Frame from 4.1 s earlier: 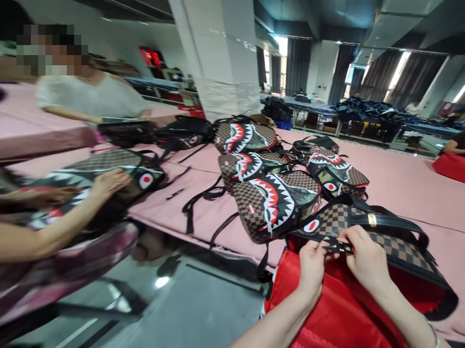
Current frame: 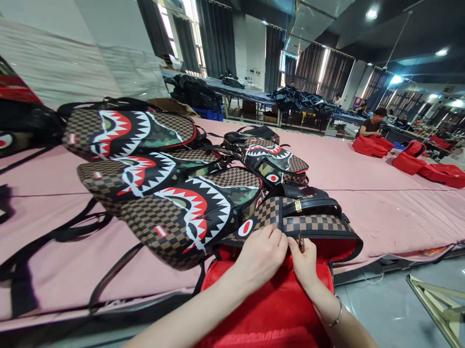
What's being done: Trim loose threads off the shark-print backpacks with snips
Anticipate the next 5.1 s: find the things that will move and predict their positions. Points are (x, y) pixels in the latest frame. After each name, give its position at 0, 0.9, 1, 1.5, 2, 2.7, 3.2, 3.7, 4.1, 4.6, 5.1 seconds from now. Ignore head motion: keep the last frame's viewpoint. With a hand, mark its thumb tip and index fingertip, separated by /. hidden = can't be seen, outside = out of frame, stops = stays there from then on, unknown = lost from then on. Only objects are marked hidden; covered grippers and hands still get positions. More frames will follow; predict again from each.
checkered shark-print backpack with red lining: (287, 263) (286, 263) (286, 264) (281, 264) (278, 263) (284, 268) (280, 272) (280, 270) (283, 268) (282, 263) (292, 256)
black thread snips: (301, 243) (299, 246) (299, 246) (303, 239) (310, 236) (274, 233) (271, 235) (271, 233) (272, 233) (269, 238) (274, 233)
left hand: (279, 238)/(278, 246) (281, 238)/(281, 242) (283, 239)/(283, 245) (255, 258)/(250, 275) (229, 243)/(234, 240) (239, 248)/(245, 242) (247, 242)/(245, 249) (235, 246)/(245, 237) (251, 237)/(255, 235) (247, 226)/(252, 227) (241, 244)/(264, 223)
right hand: (290, 238)/(294, 255) (290, 239)/(288, 252) (292, 239)/(290, 255) (293, 235)/(285, 241) (297, 232)/(291, 236) (261, 236)/(256, 245) (261, 238)/(255, 247) (260, 236)/(253, 246) (260, 237)/(255, 244) (260, 238)/(256, 247) (267, 229)/(270, 244)

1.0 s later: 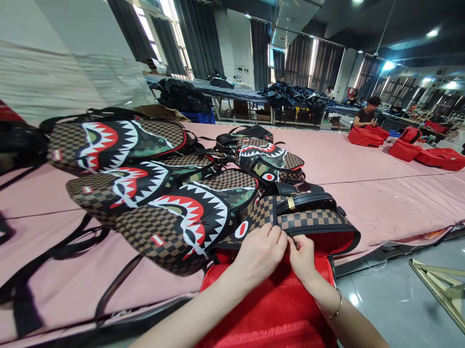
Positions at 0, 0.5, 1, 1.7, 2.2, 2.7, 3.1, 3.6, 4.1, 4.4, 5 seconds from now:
checkered shark-print backpack with red lining: (283, 261) (279, 261) (276, 261) (281, 266) (278, 270) (277, 268) (281, 266) (279, 261) (289, 253) (285, 255) (285, 259)
black thread snips: (296, 243) (299, 235) (306, 231) (270, 232) (267, 234) (266, 232) (268, 232) (266, 237) (270, 232) (299, 220) (290, 235)
left hand: (278, 237)/(278, 243) (249, 259)/(245, 276) (224, 246)/(230, 242) (233, 251)/(240, 244) (241, 244)/(241, 250) (229, 248)/(239, 239) (245, 238)/(249, 236) (240, 228)/(245, 228) (238, 245)/(259, 223) (232, 250)/(256, 227) (277, 229)/(280, 228)
right hand: (288, 237)/(288, 252) (289, 233)/(282, 239) (293, 229)/(288, 233) (256, 237)/(252, 246) (257, 238)/(252, 247) (255, 237)/(249, 246) (256, 238)/(252, 245) (256, 238)/(253, 247) (263, 228)/(267, 243) (290, 217)/(293, 233) (281, 231)/(286, 248)

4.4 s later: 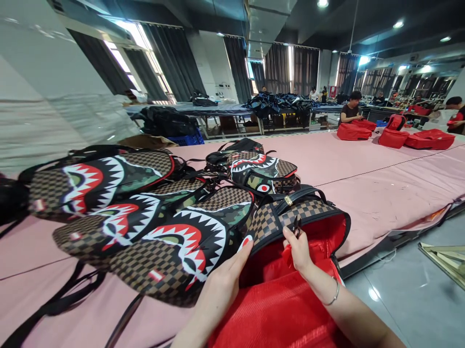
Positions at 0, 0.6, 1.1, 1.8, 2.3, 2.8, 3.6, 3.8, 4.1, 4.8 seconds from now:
checkered shark-print backpack with red lining: (287, 266) (286, 270) (285, 272) (286, 273) (281, 275) (283, 277) (282, 280) (283, 279) (284, 275) (294, 261)
black thread snips: (296, 227) (289, 244) (288, 245) (290, 240) (294, 246) (287, 244) (289, 245) (289, 247) (289, 251) (331, 210)
left hand: (232, 271)/(253, 243) (273, 241)/(277, 240) (271, 225)/(272, 230) (274, 240)/(268, 217) (254, 252)/(264, 225) (257, 254)/(266, 229) (255, 257)/(265, 230) (255, 256)/(265, 230) (254, 257)/(265, 230) (257, 268)/(260, 248)
right hand: (286, 226)/(293, 241) (280, 242)/(288, 257) (279, 244)/(286, 259) (281, 239)/(289, 254) (283, 246)/(286, 253) (290, 251)/(291, 247) (292, 248)/(293, 248) (294, 253)/(294, 251) (295, 260)/(295, 258) (330, 208)/(325, 209)

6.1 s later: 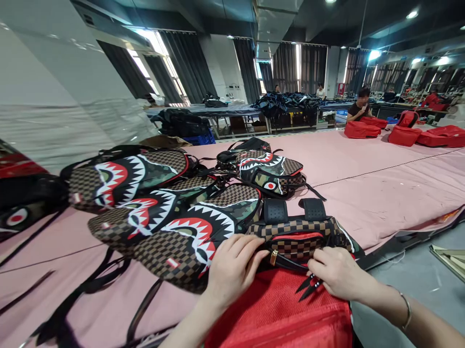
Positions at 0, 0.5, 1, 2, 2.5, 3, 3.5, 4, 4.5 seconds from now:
checkered shark-print backpack with red lining: (283, 276) (288, 272) (287, 276) (287, 280) (285, 282) (286, 278) (288, 280) (293, 276) (296, 270)
black thread snips: (310, 285) (314, 284) (321, 282) (321, 291) (315, 290) (320, 292) (315, 293) (325, 265) hidden
left hand: (264, 251)/(266, 243) (284, 251)/(289, 238) (281, 280)/(291, 271) (312, 250)/(304, 260) (287, 276)/(296, 262) (290, 280)/(299, 268) (294, 269)/(297, 264) (311, 246)/(316, 240) (263, 248)/(266, 242)
right hand: (316, 271)/(315, 273) (313, 269)/(316, 269) (325, 265)/(313, 260) (321, 274)/(317, 271) (318, 269)/(309, 268) (320, 272)/(312, 271) (316, 271)/(313, 273) (328, 249)/(317, 248) (331, 227)/(327, 229)

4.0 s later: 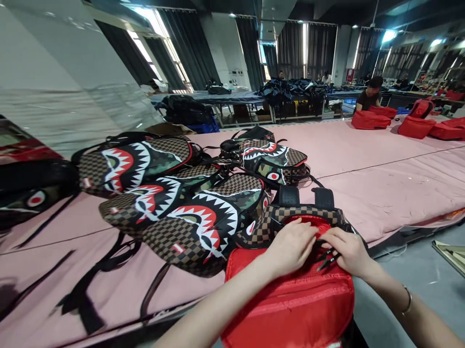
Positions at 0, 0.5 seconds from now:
left hand: (314, 240)/(319, 234) (265, 238)/(268, 232)
right hand: (331, 244)/(320, 242) (334, 220)/(330, 222)

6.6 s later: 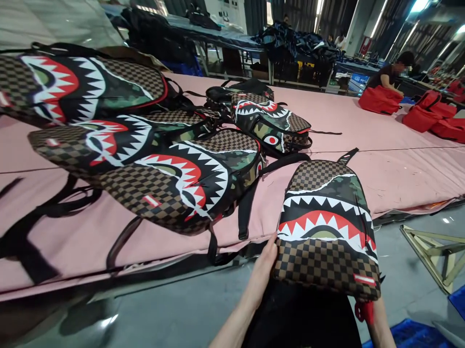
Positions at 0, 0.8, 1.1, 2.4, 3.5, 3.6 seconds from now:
checkered shark-print backpack with red lining: (325, 227) (314, 228) (310, 223) (311, 224) (289, 232) (291, 233)
black thread snips: hidden hidden (302, 300) (321, 303) (352, 273) (352, 265)
right hand: (368, 281)/(368, 294) (306, 284)/(289, 261) (306, 292)/(283, 286) (324, 298)/(307, 284) (350, 269)/(343, 256) (346, 261)/(343, 246)

